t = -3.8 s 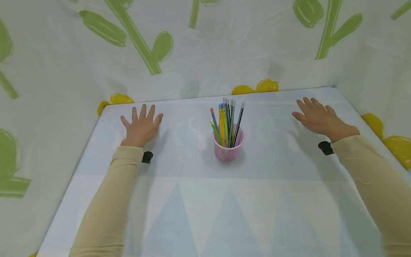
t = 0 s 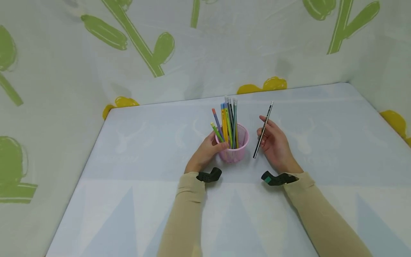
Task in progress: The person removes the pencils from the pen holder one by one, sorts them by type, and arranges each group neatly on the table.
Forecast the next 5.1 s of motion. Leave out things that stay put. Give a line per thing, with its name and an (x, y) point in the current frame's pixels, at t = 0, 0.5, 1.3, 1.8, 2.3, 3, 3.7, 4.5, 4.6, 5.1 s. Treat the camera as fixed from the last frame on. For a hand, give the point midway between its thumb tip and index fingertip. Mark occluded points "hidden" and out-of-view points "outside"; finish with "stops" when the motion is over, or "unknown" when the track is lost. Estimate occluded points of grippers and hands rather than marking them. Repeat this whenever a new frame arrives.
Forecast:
black and silver striped pencil: (263, 130) (258, 135) (254, 138) (256, 140) (256, 140) (255, 122) stops
left hand: (227, 134) (227, 134) (226, 134) (226, 133) (226, 134) (225, 134) (224, 132) (221, 126) (221, 126) (216, 126)
right hand: (262, 121) (257, 127) (252, 133) (253, 136) (256, 133) (257, 127) (247, 128) (237, 135) stops

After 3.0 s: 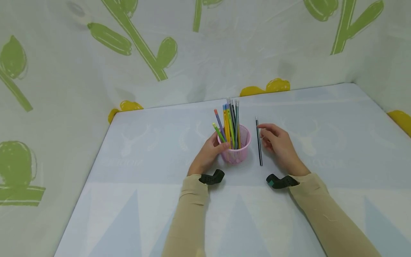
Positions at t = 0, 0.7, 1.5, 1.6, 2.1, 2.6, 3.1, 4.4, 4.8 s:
bright green pencil: (220, 134) (220, 134) (220, 134) (220, 133) (220, 135) (216, 130) (198, 130) (197, 138) (198, 138)
left hand: (227, 135) (227, 133) (223, 127) (223, 127) (218, 128) (206, 122) (187, 118) (196, 135) (196, 136)
right hand: (260, 128) (249, 129) (239, 136) stops

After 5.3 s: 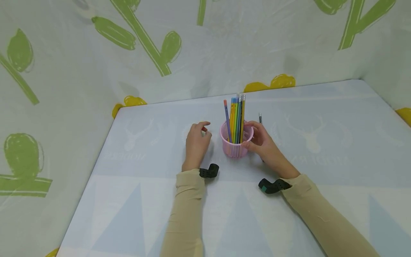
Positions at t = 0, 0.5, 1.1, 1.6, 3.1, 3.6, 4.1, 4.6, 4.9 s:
gold striped pencil: (243, 119) (243, 119) (243, 119) (243, 119) (247, 123) (261, 119) (271, 116) (277, 118) (274, 121)
left hand: (207, 127) (220, 118) (228, 124) stops
right hand: (243, 133) (243, 133) (244, 130) (247, 122) (244, 126) (259, 116) (271, 113) (279, 111) (274, 113)

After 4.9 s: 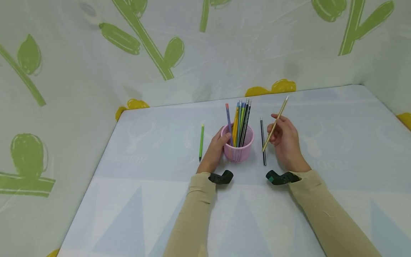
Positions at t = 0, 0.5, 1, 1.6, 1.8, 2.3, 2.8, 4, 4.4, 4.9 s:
gold striped pencil: (275, 124) (270, 129) (267, 131) (265, 135) (266, 136) (266, 137) (265, 138) (263, 125) stops
right hand: (274, 117) (269, 121) (265, 125) (264, 127) (263, 129) (262, 132) (264, 129) (247, 125) (243, 130) (242, 130)

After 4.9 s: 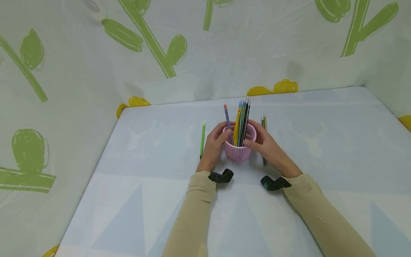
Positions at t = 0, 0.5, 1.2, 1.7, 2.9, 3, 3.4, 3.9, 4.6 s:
purple pencil with orange eraser: (229, 126) (225, 129) (219, 129) (204, 128) (198, 132) (199, 133) (203, 133) (205, 135) (201, 135)
left hand: (231, 126) (228, 129) (215, 124) (197, 120) (199, 127) (201, 128) (203, 132) (203, 135) (199, 136)

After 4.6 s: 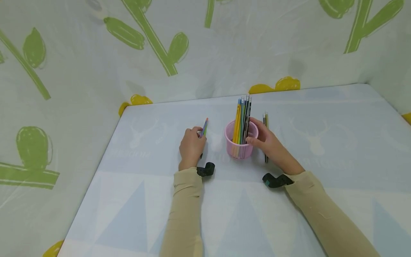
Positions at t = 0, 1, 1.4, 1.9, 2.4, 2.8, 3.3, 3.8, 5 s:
purple pencil with orange eraser: (203, 133) (200, 131) (199, 135) (198, 140) stops
black pencil with white eraser: (248, 121) (248, 121) (248, 121) (248, 121) (247, 124) (251, 124) (271, 115) (292, 109) (275, 132)
left hand: (201, 134) (202, 126) (221, 118) (231, 119) (234, 124) stops

